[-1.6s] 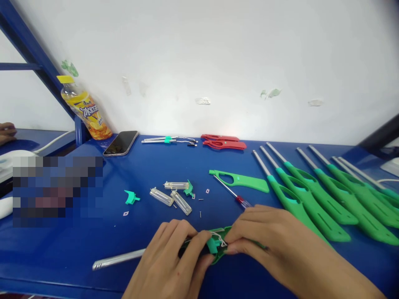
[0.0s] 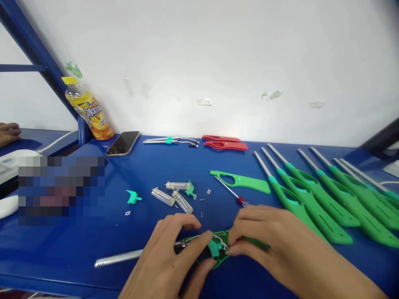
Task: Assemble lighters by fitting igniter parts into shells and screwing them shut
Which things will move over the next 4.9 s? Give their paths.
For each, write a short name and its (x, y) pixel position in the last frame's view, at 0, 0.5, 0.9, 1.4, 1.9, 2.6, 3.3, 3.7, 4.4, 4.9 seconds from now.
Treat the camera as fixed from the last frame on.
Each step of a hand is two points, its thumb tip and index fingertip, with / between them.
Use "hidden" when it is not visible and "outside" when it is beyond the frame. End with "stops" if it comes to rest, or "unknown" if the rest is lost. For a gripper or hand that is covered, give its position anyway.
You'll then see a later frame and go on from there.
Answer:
green lighter body with metal tube: (214, 248) (211, 248) (211, 250) (211, 251) (199, 253) stops
clear plastic fuel tank: (183, 203) (183, 203) (183, 203) (183, 203) (183, 203) (185, 206) (193, 211) (189, 221) (215, 192) (191, 231)
small white square clip: (128, 213) (128, 213) (128, 213) (128, 213) (128, 213) hidden hidden hidden hidden (174, 226)
left hand: (200, 247)/(211, 235) (167, 243)/(181, 245) (159, 252)/(183, 250) (158, 254)/(183, 250) (163, 236)/(182, 221) (152, 212)/(177, 205) (124, 209)/(131, 206) (127, 210)/(130, 218) (151, 213)/(157, 207) (174, 222)/(171, 226)
right hand: (228, 240)/(233, 255) (224, 240)/(228, 245) (225, 245)/(228, 249) (226, 243)/(232, 249) (229, 224)/(220, 228) (196, 237)/(181, 213) (199, 228)/(190, 229) (219, 227)/(193, 234) (231, 200)/(221, 181) (206, 231)/(191, 231)

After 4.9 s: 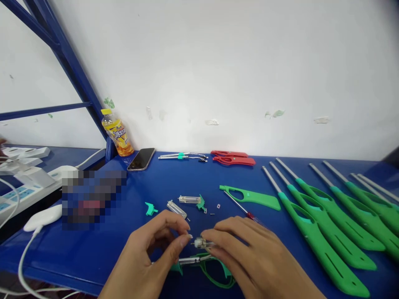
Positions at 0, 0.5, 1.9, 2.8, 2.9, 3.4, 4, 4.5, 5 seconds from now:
green lighter body with metal tube: (210, 267) (210, 267) (220, 265) (219, 267) (220, 267) (219, 267) (219, 268) stops
clear plastic fuel tank: (204, 243) (207, 247) (251, 252) (242, 259) (242, 259) (237, 259) (237, 262) (242, 248) (242, 252)
left hand: (189, 232)/(187, 236) (198, 238)/(184, 254) (186, 254)/(199, 255) (201, 251)/(211, 259) (201, 251)/(211, 260) (200, 251)/(210, 261) (207, 252)/(219, 232) (205, 252)/(221, 241) (206, 252)/(222, 242)
right hand: (219, 242)/(205, 241) (222, 241)/(203, 244) (243, 244)/(242, 257) (245, 245)/(225, 255) (245, 245)/(226, 255) (240, 243)/(224, 253) (237, 245)/(224, 249) (234, 253)/(230, 249) (233, 256)/(229, 253)

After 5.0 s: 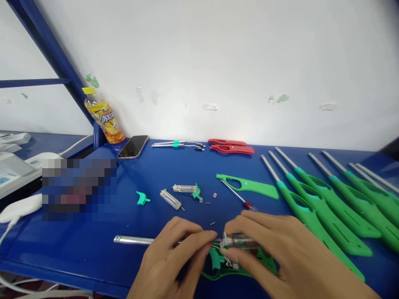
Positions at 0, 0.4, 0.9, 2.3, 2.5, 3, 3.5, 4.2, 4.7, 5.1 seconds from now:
clear plastic fuel tank: (237, 242) (239, 241) (238, 243) (235, 249) (234, 250) (231, 243) (231, 243) (229, 246) (229, 247) (230, 242)
left hand: (200, 243)/(217, 233) (200, 243)/(216, 233) (202, 244)/(218, 238) (205, 248)/(220, 250) (204, 250)/(220, 252) (201, 245)/(217, 243) (200, 244)/(213, 247) (201, 244)/(215, 249) (199, 245)/(215, 252) (199, 242)/(213, 246)
right hand: (228, 247)/(224, 243) (228, 245)/(224, 242) (229, 246)/(223, 243) (223, 256)/(222, 256) (223, 253)/(222, 258) (226, 249)/(218, 240) (232, 242)/(224, 248) (232, 244)/(225, 256) (231, 248)/(231, 264) (232, 246)/(222, 245)

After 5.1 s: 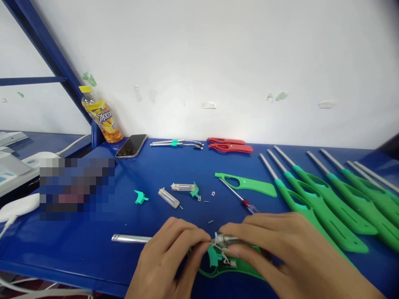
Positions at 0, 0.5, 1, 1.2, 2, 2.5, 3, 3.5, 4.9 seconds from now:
green lighter shell cover: (250, 184) (250, 184) (250, 184) (250, 184) (250, 184) (250, 184) (250, 184) (250, 184) (262, 192)
clear plastic fuel tank: (228, 240) (228, 244) (229, 243) (236, 237) (242, 248) (241, 250) (242, 252) (243, 252) (244, 254)
left hand: (197, 240)/(210, 244) (196, 242)/(210, 248) (198, 242)/(211, 245) (195, 243)/(213, 233) (207, 252)/(218, 250) (215, 256)/(220, 252) (221, 261)/(224, 253) (222, 262)/(224, 259) (222, 264)/(223, 245)
right hand: (229, 244)/(220, 243) (229, 246)/(222, 247) (230, 246)/(225, 252) (233, 241)/(225, 237) (240, 247)/(238, 254) (240, 246)/(243, 265) (253, 255)/(240, 270) (250, 251)/(241, 265) (279, 214)/(265, 188)

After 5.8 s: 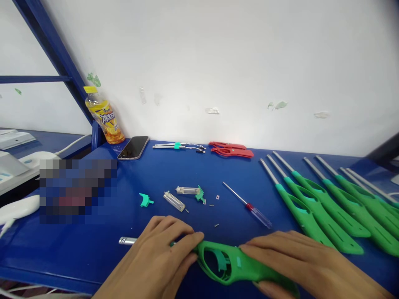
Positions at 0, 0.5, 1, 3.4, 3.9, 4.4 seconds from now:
green lighter body with metal tube: (215, 262) (215, 261) (215, 260) (215, 259) (216, 245) (221, 241)
green lighter shell cover: (249, 237) (238, 262) (237, 260) (235, 261) (234, 244) (239, 240)
left hand: (196, 240)/(208, 245) (187, 238)/(204, 243) (182, 241)/(201, 243) (175, 241)/(196, 235) (178, 238)/(195, 227) (188, 237)/(201, 223)

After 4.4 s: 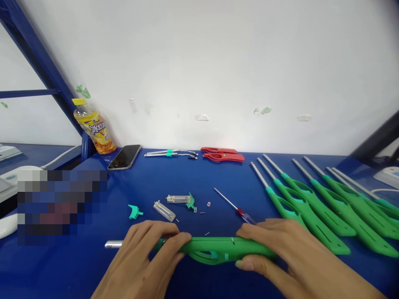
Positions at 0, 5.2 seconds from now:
right hand: (248, 260)/(233, 239) (220, 236)/(212, 243)

